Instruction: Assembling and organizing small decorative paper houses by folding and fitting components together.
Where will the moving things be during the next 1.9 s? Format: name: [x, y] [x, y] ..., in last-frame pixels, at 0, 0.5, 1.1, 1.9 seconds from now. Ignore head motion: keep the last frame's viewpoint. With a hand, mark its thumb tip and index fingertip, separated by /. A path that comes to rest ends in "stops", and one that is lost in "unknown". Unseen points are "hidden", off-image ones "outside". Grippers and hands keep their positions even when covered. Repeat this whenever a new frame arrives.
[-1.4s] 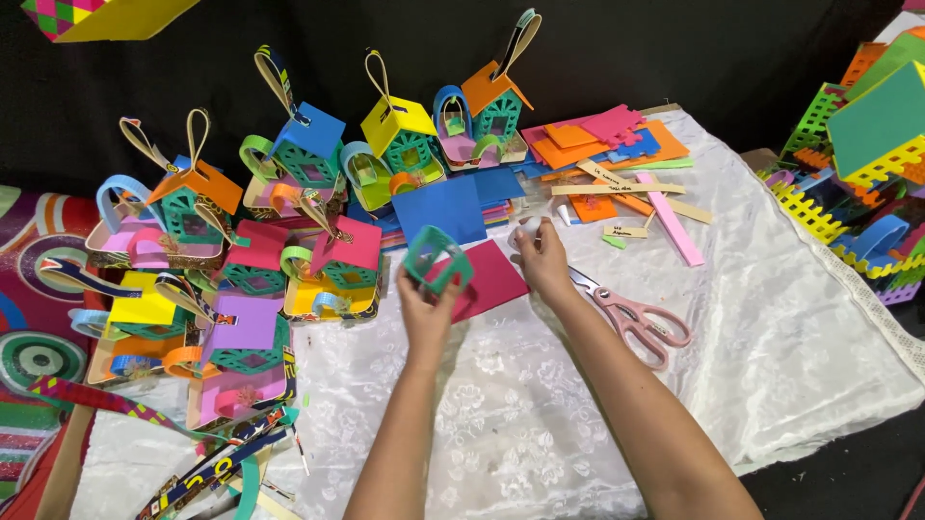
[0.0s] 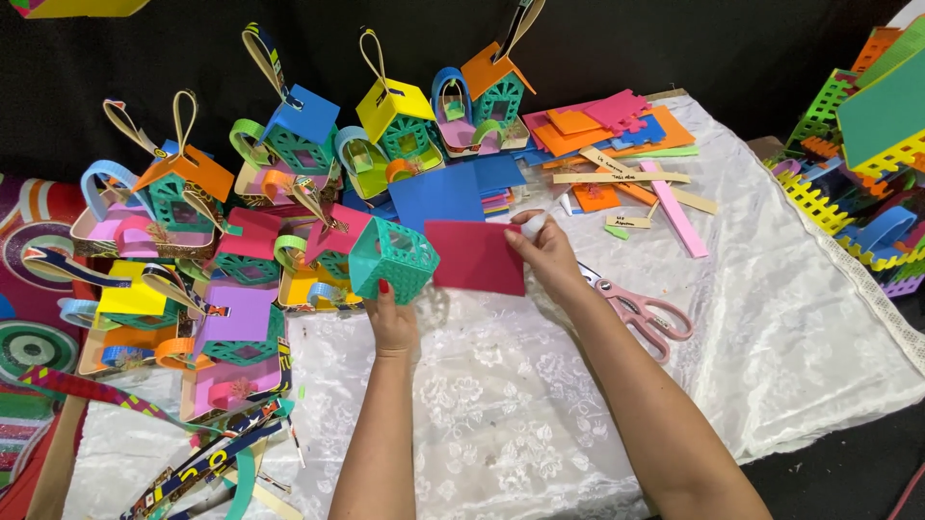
small teal lattice house body: [392, 260] [435, 267] [449, 284] [454, 319]
dark pink rectangular sheet: [474, 257] [507, 240] [503, 250] [496, 256]
small white glue bottle: [533, 225] [574, 210] [564, 211] [558, 214]
left hand: [382, 277]/[364, 253] [458, 295]/[409, 251] [473, 296]/[433, 250] [444, 284]/[451, 270]
right hand: [499, 236]/[509, 222] [548, 205]/[554, 200] [537, 213]/[546, 205] [528, 221]/[538, 215]

